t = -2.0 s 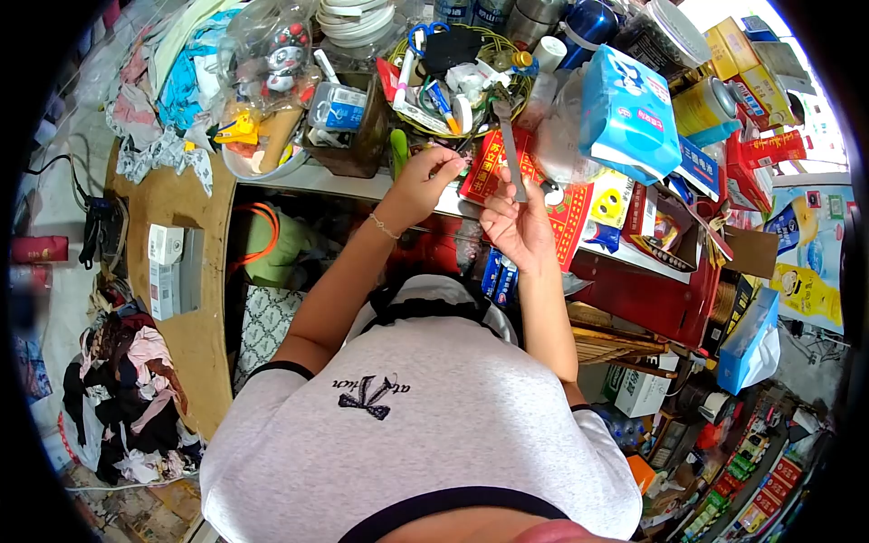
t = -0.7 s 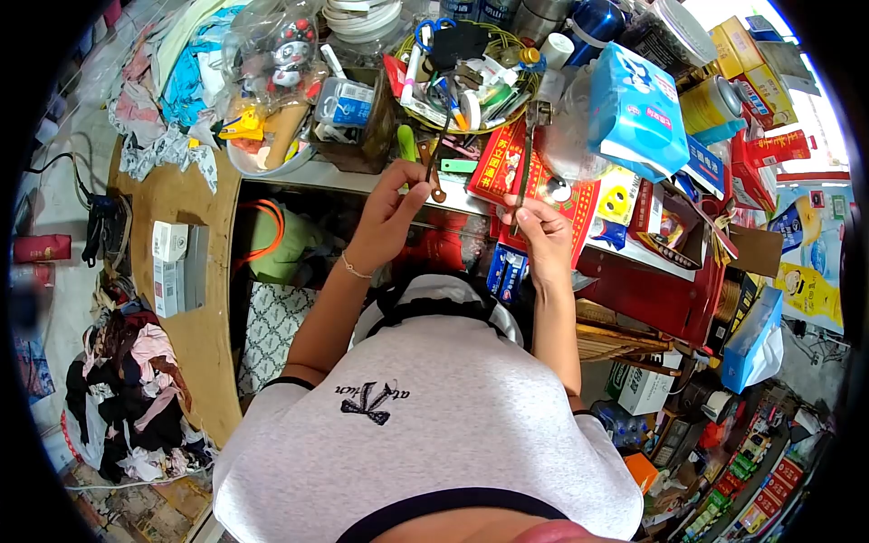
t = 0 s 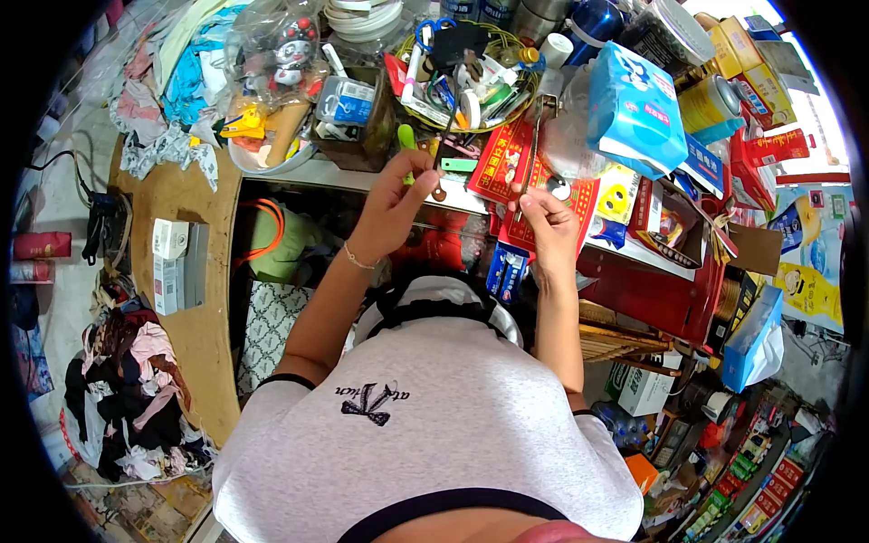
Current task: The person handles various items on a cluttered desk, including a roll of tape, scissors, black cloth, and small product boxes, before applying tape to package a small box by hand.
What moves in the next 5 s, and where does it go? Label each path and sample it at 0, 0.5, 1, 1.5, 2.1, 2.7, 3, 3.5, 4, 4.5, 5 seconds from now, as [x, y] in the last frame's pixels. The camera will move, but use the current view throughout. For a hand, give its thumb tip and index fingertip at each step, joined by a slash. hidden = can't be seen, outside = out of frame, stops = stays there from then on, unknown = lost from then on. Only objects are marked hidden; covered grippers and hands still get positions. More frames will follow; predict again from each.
thin-framed eyeglasses: [500, 103] [510, 116] [509, 101] [509, 104] [518, 112] [514, 101] [513, 104] stops
small round white case: [470, 109] [470, 109] [470, 109] [470, 109] [470, 109] [470, 109] [467, 103] [477, 144] [471, 183] [438, 212] [463, 206]
left hand: [434, 172]/[437, 173] [488, 140]/[486, 141] [493, 132]/[481, 131] [493, 126]/[486, 127] [506, 141]/[492, 137] [430, 147]/[420, 136] [436, 169]/[426, 154] [424, 159]/[424, 153] [451, 183]/[446, 181] [422, 216]/[418, 215] [431, 211]/[427, 211]
right hand: [519, 195]/[514, 184] [510, 140]/[500, 142] [506, 119]/[500, 127] [505, 137]/[505, 136] [513, 144]/[512, 137] [497, 129]/[513, 120] [470, 114]/[490, 111] [489, 149]/[492, 154] [485, 186]/[491, 186] [438, 234]/[463, 192] [450, 225]/[476, 189]

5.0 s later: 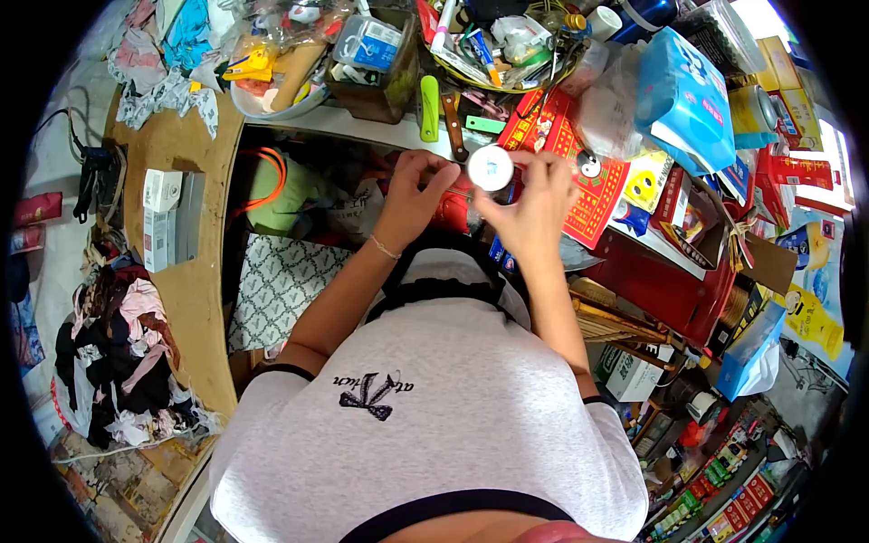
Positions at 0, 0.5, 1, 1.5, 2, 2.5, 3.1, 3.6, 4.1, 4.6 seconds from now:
small round white case: [490, 168] [580, 168] stops
blue tissue pack: [684, 100] [684, 100] [684, 100] [684, 100] [676, 69] [667, 72] [687, 84] [688, 92] stops
black cloth: [492, 8] [492, 8] [492, 8] [492, 8] [492, 8] [492, 8] [492, 8] [492, 8] outside outside
left hand: [453, 169]/[448, 169] [453, 159]/[453, 157] [444, 151]/[446, 150] [416, 142]/[414, 140] [446, 142]/[446, 131] [608, 57]/[617, 37] [643, 128]/[649, 83] [535, 64]/[532, 24] [383, 65]/[384, 24] [390, 65]/[390, 36]
right hand: [473, 188]/[506, 152] [567, 182]/[604, 165] [536, 120]/[567, 95] [488, 18]/outside [587, 22]/[645, 20] [656, 114]/[678, 121] [691, 143]/[702, 151] [551, 64]/[575, 45] [484, 17]/[495, 3] outside

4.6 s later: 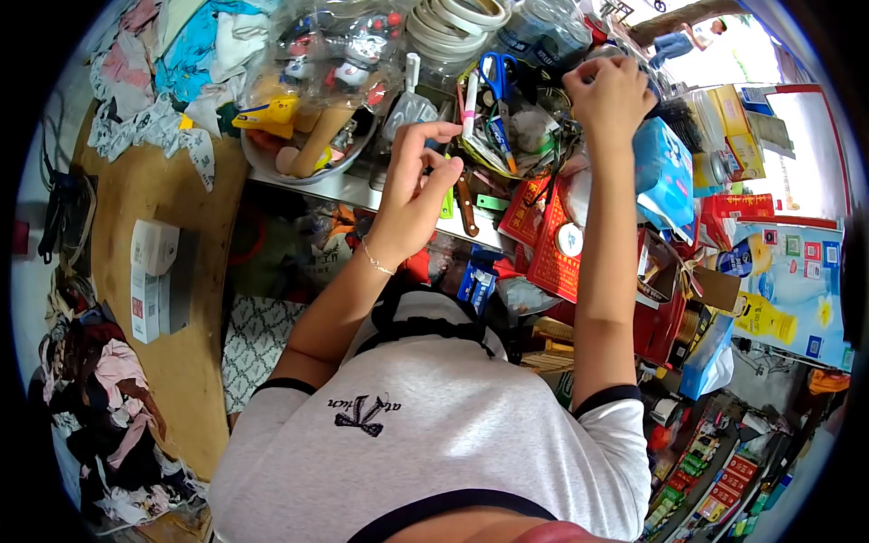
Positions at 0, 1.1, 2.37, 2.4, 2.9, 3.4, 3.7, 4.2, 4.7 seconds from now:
black cloth: [597, 64] [638, 157] [552, 247] [549, 247] [531, 247] [541, 244] [580, 245] [570, 250] [567, 249]
left hand: [458, 164]/[455, 132] [499, 189]/[498, 166] [504, 259]/[501, 254] [503, 259]/[500, 254] [499, 260]/[495, 257] [504, 252]/[501, 253] [507, 257]/[505, 260] [498, 254]/[499, 257] [483, 247]/[484, 250]
right hand: [575, 71]/[584, 71] [719, 137]/[721, 134] [590, 262]/[600, 262] [580, 263]/[590, 262] [569, 270]/[582, 269] [570, 259]/[578, 260] [610, 253]/[616, 256] [570, 277]/[583, 269] [558, 238]/[572, 243]

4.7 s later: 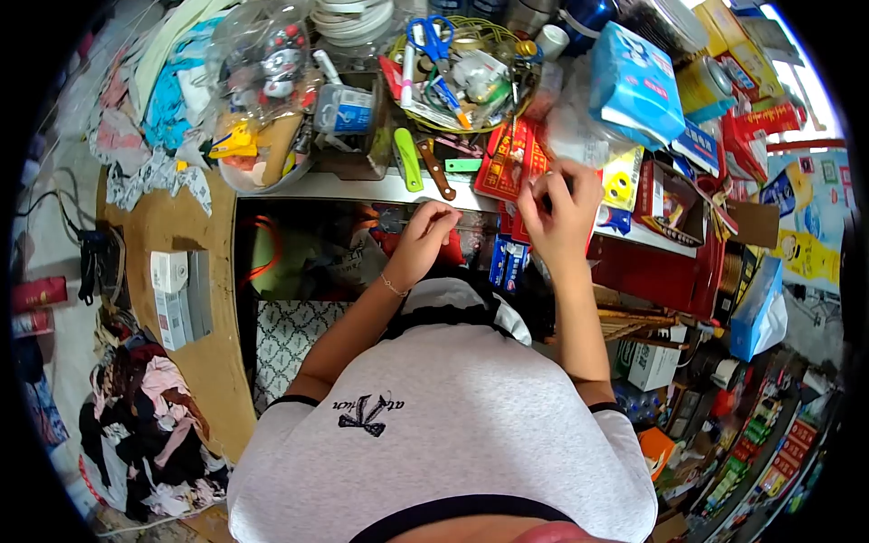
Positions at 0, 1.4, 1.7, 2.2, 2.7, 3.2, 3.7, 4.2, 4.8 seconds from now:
blue-handled scissors: [436, 48] [442, 198] [455, 236] [450, 239] [442, 221] [439, 193] [418, 171] stops
white and pink pen: [407, 75] [407, 75] [407, 75] [407, 75] [407, 75] [407, 75] [407, 75] [407, 75] [442, 62]
left hand: [454, 212]/[458, 215] [386, 211]/[418, 216] [433, 240]/[459, 252] [440, 248]/[466, 242] [436, 224]/[460, 229] [412, 215]/[440, 212] [412, 216]/[413, 205] [385, 214]/[402, 206] [368, 212]/[378, 208]
right hand: [525, 184]/[541, 186] [449, 213]/[421, 220] [461, 247]/[444, 266] [485, 255]/[473, 247] [463, 267]/[460, 252] [450, 235]/[446, 225] [422, 208]/[429, 202] [414, 108]/[429, 89] [456, 88]/[477, 82]

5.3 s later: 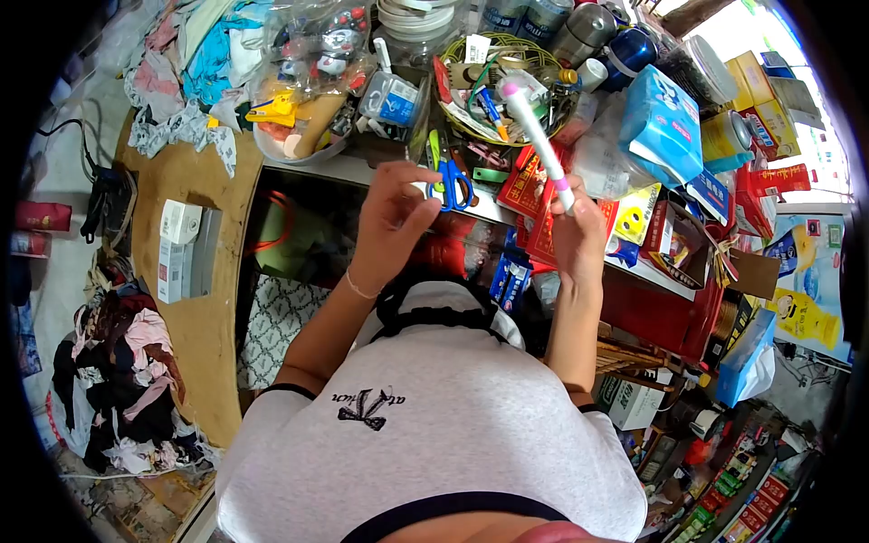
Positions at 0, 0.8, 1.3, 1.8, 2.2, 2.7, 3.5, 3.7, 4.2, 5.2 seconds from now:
white and pink pen: [538, 141] [479, 235] [480, 241] [502, 245] [517, 245] [598, 227] [590, 190] [583, 181] [535, 140] [531, 124]
left hand: [439, 202]/[436, 175] [481, 244]/[495, 235] [479, 245]/[483, 229] [490, 248]/[498, 233] [503, 247]/[513, 235] [535, 247]/[549, 216] [484, 225]/[484, 200] [476, 211]/[477, 187] [473, 200]/[471, 178] unknown
right hand: [573, 198]/[553, 208] [496, 248]/[512, 242] [506, 253]/[511, 229] [518, 259]/[525, 241] [528, 256]/[539, 242] [607, 258]/[623, 250] [587, 228]/[602, 224] [584, 222]/[599, 218] [532, 175]/[543, 167] [514, 154]/[521, 148]

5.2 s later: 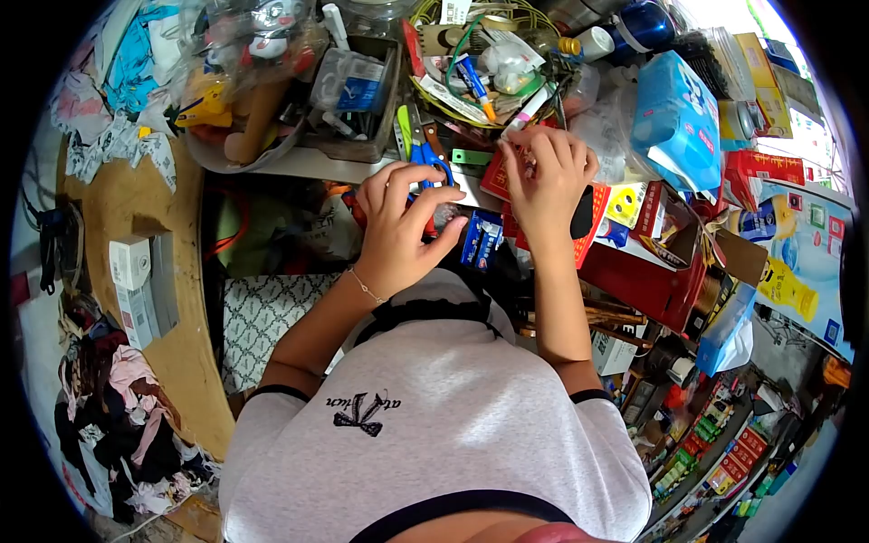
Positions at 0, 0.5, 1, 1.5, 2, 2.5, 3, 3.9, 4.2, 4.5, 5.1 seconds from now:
red gloves packet: [413, 49] [413, 49] [413, 49] [474, 35] [552, 85] [555, 108] [539, 161] outside outside outside outside
right hand: [506, 142]/[515, 136] [499, 146]/[514, 136] [418, 77]/[435, 69] [512, 70]/[508, 70] [596, 133]/[589, 126] [606, 160]/[599, 152] [581, 207]/[587, 219] outside outside outside [462, 234]/[469, 228]

